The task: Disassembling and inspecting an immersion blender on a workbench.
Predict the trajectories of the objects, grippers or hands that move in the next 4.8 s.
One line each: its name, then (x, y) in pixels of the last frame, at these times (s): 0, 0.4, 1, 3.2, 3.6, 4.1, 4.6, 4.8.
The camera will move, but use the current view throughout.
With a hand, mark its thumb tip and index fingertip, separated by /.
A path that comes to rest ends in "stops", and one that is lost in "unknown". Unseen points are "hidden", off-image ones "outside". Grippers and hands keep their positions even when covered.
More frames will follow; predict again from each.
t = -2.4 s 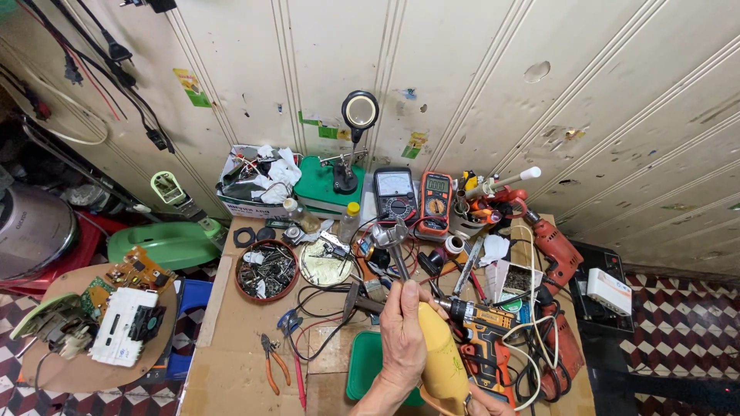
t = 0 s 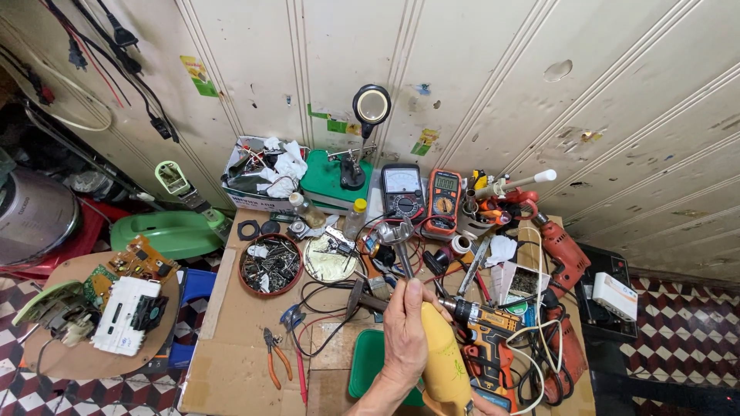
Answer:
yellow immersion blender: (437, 333) (436, 335) (435, 335) (443, 347) (438, 343) (455, 349) (466, 359) (467, 365)
left hand: (412, 282)/(430, 302) (412, 284)/(429, 304) (411, 284)/(428, 303) (428, 302)/(441, 319) (415, 299)/(425, 313) (450, 321)/(456, 320) (474, 345)/(476, 339) (480, 352)/(481, 347)

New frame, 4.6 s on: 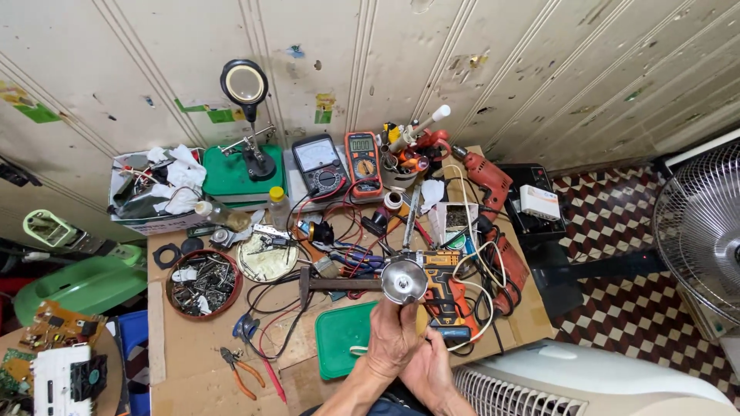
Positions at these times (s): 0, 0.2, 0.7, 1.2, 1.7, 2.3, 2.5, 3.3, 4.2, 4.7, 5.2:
yellow immersion blender: (416, 312) (419, 316) (426, 311) (431, 307) (436, 313) (433, 309) (431, 308) (391, 314) (324, 299) (300, 305) (306, 306)
left hand: (413, 300)/(415, 293) (421, 305)/(421, 299) (430, 309)/(426, 304) (432, 307)/(425, 303) (436, 314)/(428, 309) (433, 311)/(428, 305) (428, 307)/(426, 300) (360, 296)/(389, 280) (274, 266)/(293, 270) (254, 271)/(273, 274) (259, 271)/(281, 274)
right hand: (427, 326)/(392, 317) (428, 328)/(395, 319) (425, 330)/(391, 322) (428, 332)/(391, 323) (434, 329)/(394, 319) (432, 332)/(393, 325) (432, 334)/(396, 326) (430, 336)/(394, 331) (418, 332)/(386, 346) (388, 337)/(363, 321) (370, 356)/(361, 321)

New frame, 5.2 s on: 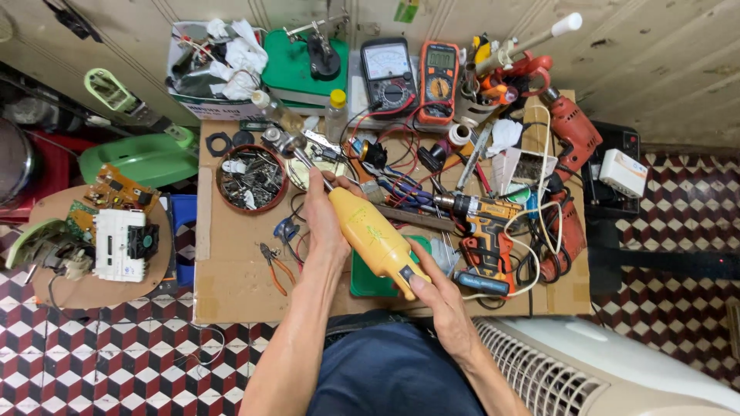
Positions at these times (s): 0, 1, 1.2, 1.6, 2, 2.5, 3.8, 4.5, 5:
yellow immersion blender: (355, 216) (386, 228) (408, 230) (433, 244) (434, 243) (423, 235) (392, 226) (405, 228) (428, 237)
left hand: (310, 170)/(332, 178) (334, 170)/(358, 180) (356, 175)/(381, 186) (400, 192)/(417, 208) (406, 194)/(420, 211) (382, 181)/(403, 196) (343, 171)/(364, 183) (360, 176)/(382, 190) (403, 191)/(414, 203)
right hand: (415, 279)/(408, 244) (442, 291)/(434, 250) (464, 289)/(441, 253) (480, 265)/(441, 260) (480, 266)/(444, 257) (474, 269)/(445, 258) (446, 294)/(439, 258) (452, 284)/(435, 260) (458, 286)/(433, 260)

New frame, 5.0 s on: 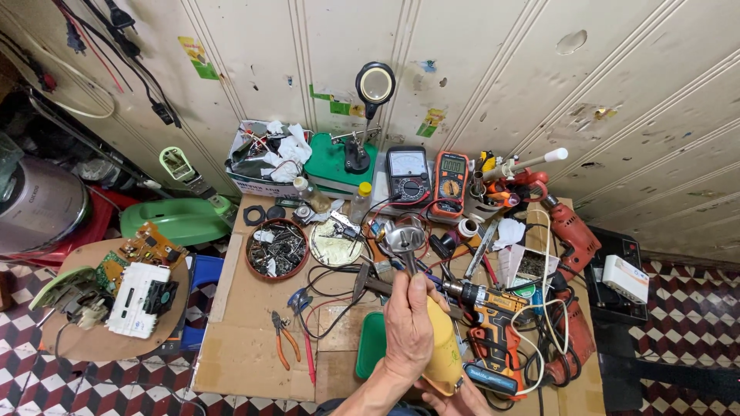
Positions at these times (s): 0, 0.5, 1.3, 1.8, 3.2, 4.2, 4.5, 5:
yellow immersion blender: (438, 325) (440, 323) (428, 314) (386, 302) (461, 343) (470, 356) (461, 345) (460, 343)
left hand: (420, 278)/(429, 290) (422, 278)/(430, 290) (399, 263)/(412, 279) (346, 255)/(365, 264) (460, 325)/(465, 316) (478, 342)/(475, 332) (462, 327)/(465, 312) (464, 330)/(451, 298)
right hand: (465, 382)/(441, 351) (469, 380)/(449, 356) (463, 381)/(444, 360) (445, 373)/(432, 358) (472, 332)/(446, 346) (471, 344)/(445, 351) (479, 341)/(450, 348) (482, 344)/(451, 351)

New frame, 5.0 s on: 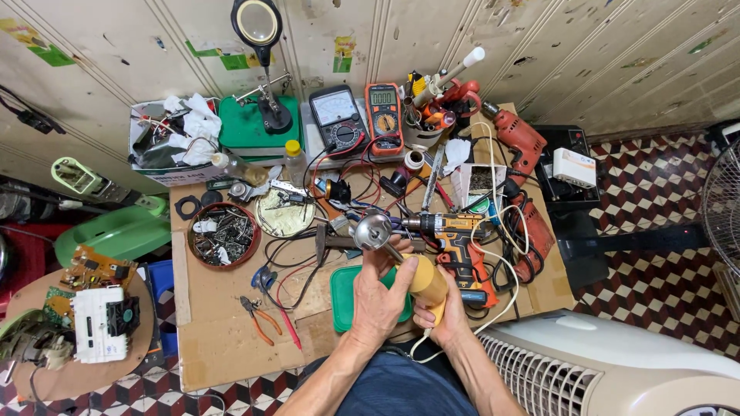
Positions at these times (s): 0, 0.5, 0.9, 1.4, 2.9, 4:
yellow immersion blender: (419, 274) (406, 268) (405, 265) (370, 266) (327, 273) (327, 271)
left hand: (412, 263)/(396, 236) (400, 254)/(389, 238) (387, 246)/(386, 235) (334, 237)/(351, 237) (303, 248)/(313, 248) (306, 248)/(319, 243)
right hand: (445, 267)/(418, 282) (455, 271)/(430, 284) (466, 275)/(438, 281) (416, 306)/(424, 293) (386, 295)/(361, 272) (384, 280)/(356, 271)

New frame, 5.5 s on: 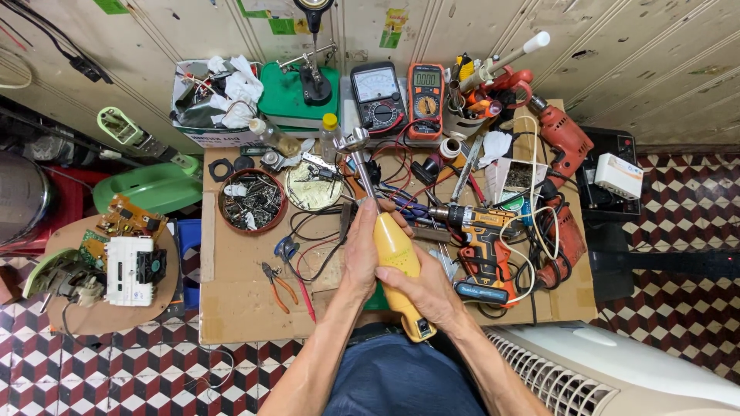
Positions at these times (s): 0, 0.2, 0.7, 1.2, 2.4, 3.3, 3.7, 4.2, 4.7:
yellow immersion blender: (391, 244) (392, 243) (408, 258) (420, 262) (421, 270) (424, 275) (424, 273) (423, 273) (419, 267)
left hand: (368, 203)/(392, 209) (367, 203)/(392, 205) (393, 216)/(414, 217) (412, 223)/(427, 232) (419, 242)/(427, 248) (430, 265)/(429, 250) (430, 264)/(428, 249) (431, 262)/(430, 247) (421, 234)/(425, 237)
right hand: (380, 272)/(385, 251) (381, 271)/(385, 250) (398, 290)/(402, 250) (408, 296)/(411, 257) (409, 303)/(413, 268) (400, 300)/(415, 261) (398, 300)/(414, 259) (398, 300)/(413, 260) (401, 294)/(416, 246)

